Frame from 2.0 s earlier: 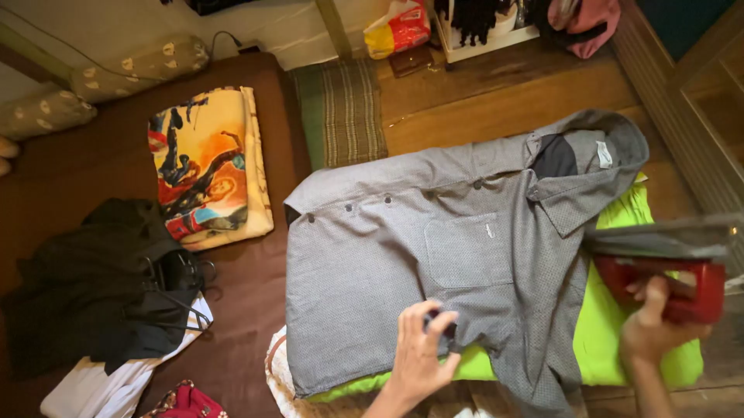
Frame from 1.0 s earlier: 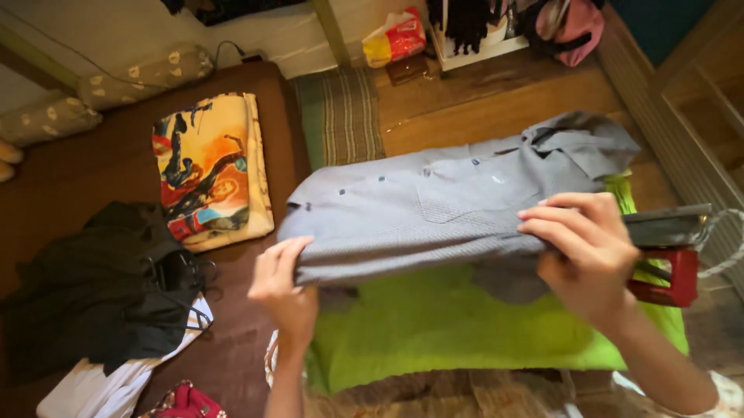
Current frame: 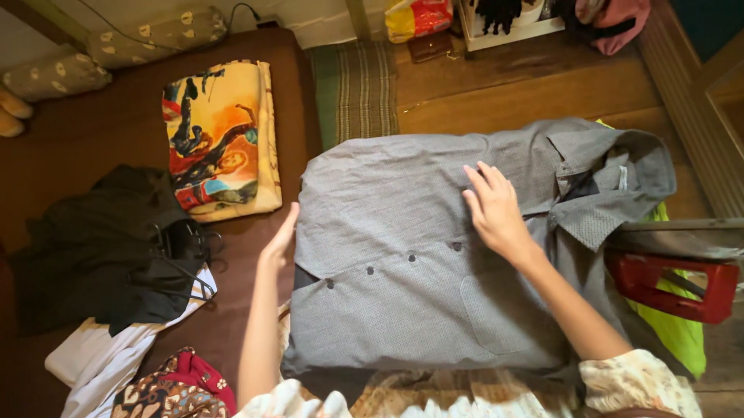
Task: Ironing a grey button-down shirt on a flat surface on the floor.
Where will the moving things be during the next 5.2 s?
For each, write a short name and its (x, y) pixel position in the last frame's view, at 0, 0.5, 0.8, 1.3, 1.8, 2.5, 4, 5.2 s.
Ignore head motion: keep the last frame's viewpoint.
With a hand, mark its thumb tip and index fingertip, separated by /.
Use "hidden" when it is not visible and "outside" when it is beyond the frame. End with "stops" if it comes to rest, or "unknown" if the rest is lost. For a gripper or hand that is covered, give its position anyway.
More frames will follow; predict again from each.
red clothes iron: (674, 271) (674, 271) (674, 271) (674, 271) (674, 271) (674, 271) hidden (399, 170)
lime green cloth: (668, 319) (668, 319) (668, 319) (668, 319) (370, 178) (608, 255) stops
left hand: (295, 206)/(305, 223) (323, 161)/(315, 156) (328, 156)/(324, 160) (341, 255)/(352, 239) (431, 173)/(434, 160) (299, 166)/(290, 146) (399, 196)/(385, 172) (373, 186)/(356, 166)
right hand: (467, 192)/(468, 168) (422, 135)/(416, 128) (400, 156)/(364, 133) (490, 145)/(485, 136) (506, 175)/(505, 175) (449, 107)/(437, 79) unknown

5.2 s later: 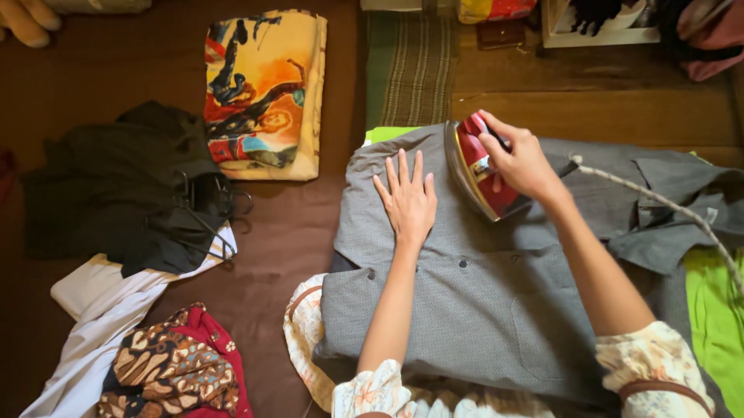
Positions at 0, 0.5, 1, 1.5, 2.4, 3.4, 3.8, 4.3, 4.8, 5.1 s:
red clothes iron: (488, 168) (505, 175) (473, 175) (543, 190) (522, 181) (536, 173) (564, 180) (533, 184) (510, 180) (492, 173)
right hand: (482, 141)/(477, 116) (500, 148)/(498, 124) (470, 149)/(465, 125) (542, 167)/(544, 139) (520, 154)/(521, 130) (532, 151)/(531, 128) (564, 153)/(576, 131) (527, 165)/(533, 137) (498, 159)/(507, 133) (476, 147)/(481, 124)

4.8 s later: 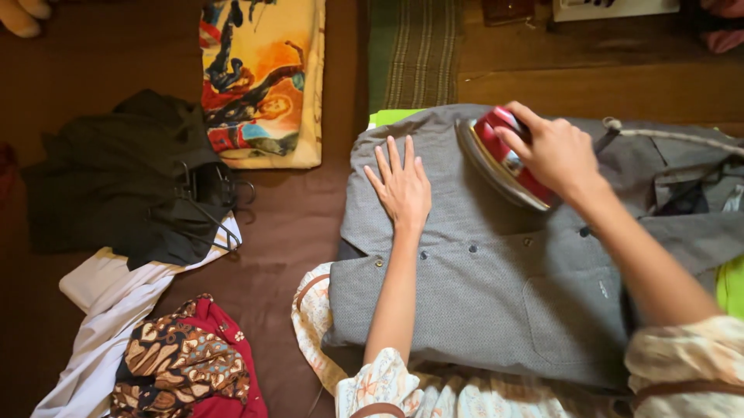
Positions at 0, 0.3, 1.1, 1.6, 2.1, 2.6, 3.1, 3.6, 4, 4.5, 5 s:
red clothes iron: (508, 159) (489, 152) (491, 154) (550, 169) (540, 164) (511, 160) (491, 155) (475, 163) (481, 169) (530, 183) (546, 188)
left hand: (418, 160)/(408, 135) (417, 161)/(410, 136) (410, 168)/(399, 139) (413, 162)/(399, 138) (412, 161)/(400, 137) (414, 162)/(401, 135) (406, 160)/(396, 138) stops
right hand: (496, 138)/(505, 111) (473, 126)/(478, 103) (480, 130)/(485, 106) (545, 152)/(550, 124) (536, 146)/(543, 116) (501, 138)/(508, 112) (475, 126)/(481, 101) (460, 140)/(462, 114) (470, 149)/(463, 123) (527, 164)/(518, 135) (540, 187)/(521, 153)

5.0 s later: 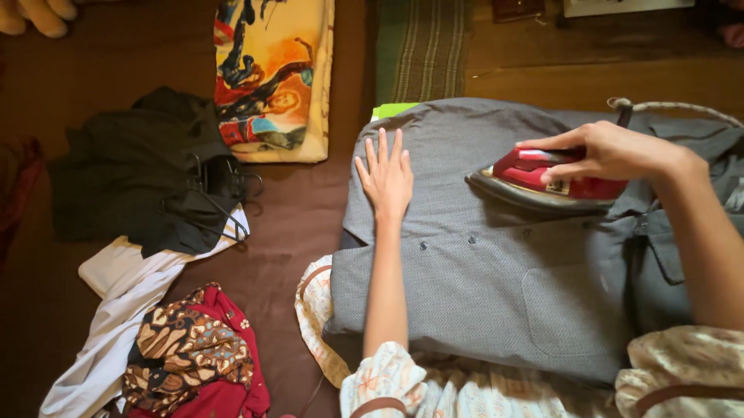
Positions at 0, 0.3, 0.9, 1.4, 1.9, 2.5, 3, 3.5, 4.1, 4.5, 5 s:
red clothes iron: (549, 180) (525, 163) (498, 153) (488, 147) (482, 155) (482, 154) (556, 159) (578, 163) (573, 167) (541, 160) (527, 156)
left hand: (405, 153)/(396, 128) (387, 156)/(377, 133) (401, 162)/(392, 137) (403, 162)/(394, 137) (403, 162)/(394, 138) (402, 162)/(394, 138) (403, 162)/(392, 138) (402, 161)/(390, 137) (403, 160)/(391, 136) (402, 161)/(390, 137) (494, 145)/(493, 137)
right hand: (543, 178)/(525, 144) (518, 155)/(512, 123) (490, 133)/(491, 109) (476, 133)/(471, 100) (469, 134)/(460, 108) (465, 135)/(461, 109) (540, 146)/(533, 119) (571, 148)/(563, 119) (564, 147)/(559, 118) (529, 140)/(528, 114) (528, 120)/(527, 104)

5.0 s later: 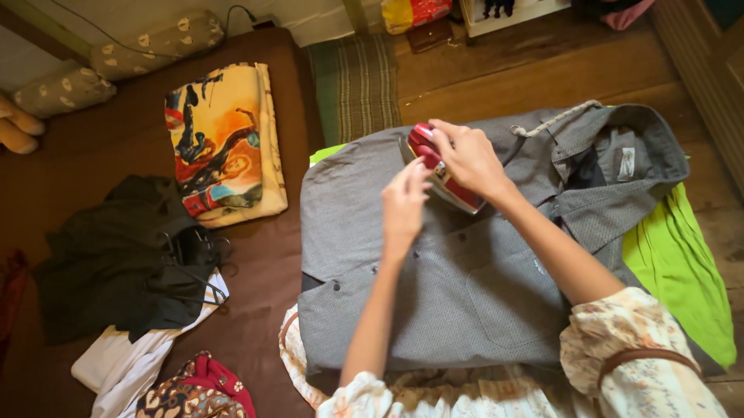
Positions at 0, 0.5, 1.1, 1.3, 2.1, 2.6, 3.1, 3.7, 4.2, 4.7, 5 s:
red clothes iron: (444, 171) (445, 163) (433, 158) (433, 164) (421, 162) (407, 159) (409, 170) (449, 123) (412, 168) (403, 173) (400, 162)
lime green cloth: (680, 261) (680, 261) (654, 247) (653, 244) (634, 215) (647, 237) (639, 175) (634, 186) (640, 223) (646, 228) (667, 260)
left hand: (414, 168)/(415, 160) (446, 124)/(440, 128) (429, 121)/(426, 130) (428, 129)/(425, 137) (418, 127)/(414, 135) (399, 124)/(397, 129) (400, 133)/(398, 138) (438, 87)/(434, 92) (405, 135)/(397, 133) (397, 140)/(390, 140) (393, 128)/(389, 134)
right hand: (434, 141)/(431, 126) (618, 114)/(642, 85) (615, 164)/(610, 158) (596, 176)/(594, 167) (613, 99)/(624, 73) (576, 187)/(563, 187) (534, 133)/(534, 116) (526, 135)/(528, 125) (578, 152)/(573, 117) (579, 166)/(573, 130) (560, 167)/(564, 154)

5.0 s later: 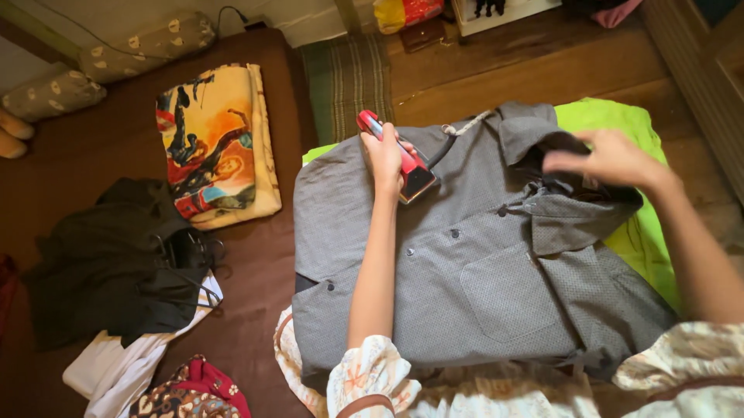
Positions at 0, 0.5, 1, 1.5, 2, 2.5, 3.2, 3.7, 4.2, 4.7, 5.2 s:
red clothes iron: (398, 158) (413, 159) (408, 150) (498, 65) hidden hidden (459, 154) (466, 153) (519, 140) (509, 131) (489, 138)
left hand: (390, 123)/(386, 129) (400, 119)/(401, 127) (358, 172)/(352, 157) (374, 179)/(356, 158) (383, 179)/(367, 157) (382, 180)/(366, 157) (381, 182)/(368, 161) (382, 182)/(367, 160) stops
right hand: (559, 160)/(563, 148) (558, 112)/(547, 93) (406, 140)/(397, 105) (514, 63)/(507, 20) unknown

